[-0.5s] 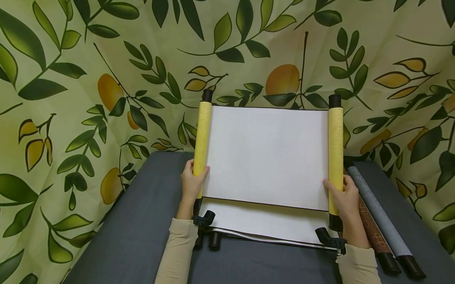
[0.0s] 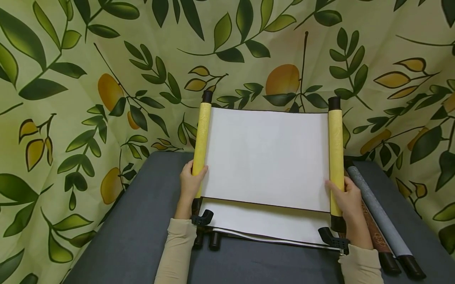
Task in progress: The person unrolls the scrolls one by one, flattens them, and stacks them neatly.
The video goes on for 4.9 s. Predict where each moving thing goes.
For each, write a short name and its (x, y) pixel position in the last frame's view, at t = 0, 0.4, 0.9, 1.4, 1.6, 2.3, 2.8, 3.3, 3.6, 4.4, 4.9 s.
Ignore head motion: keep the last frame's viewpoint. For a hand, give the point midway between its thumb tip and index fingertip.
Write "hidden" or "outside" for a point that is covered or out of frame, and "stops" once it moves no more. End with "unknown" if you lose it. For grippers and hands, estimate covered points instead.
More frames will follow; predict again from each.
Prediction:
left hand: (204, 164) (202, 163) (201, 164) (200, 165) (199, 165) (197, 163) (194, 163) (194, 164) (192, 164) (188, 163) (185, 162)
right hand: (336, 181) (339, 182) (342, 184) (341, 182) (342, 183) (342, 183) (344, 182) (346, 185) (346, 182) (348, 185) (352, 185)

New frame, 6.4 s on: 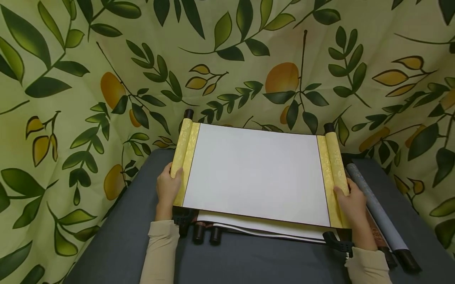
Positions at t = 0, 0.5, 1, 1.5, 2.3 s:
yellow-bordered scroll with black ends: (257, 171) (252, 181) (251, 187) (250, 192) hidden
left hand: (178, 166) (176, 175) (176, 181) (177, 185) unknown
right hand: (348, 183) (339, 190) (334, 195) (333, 197) unknown

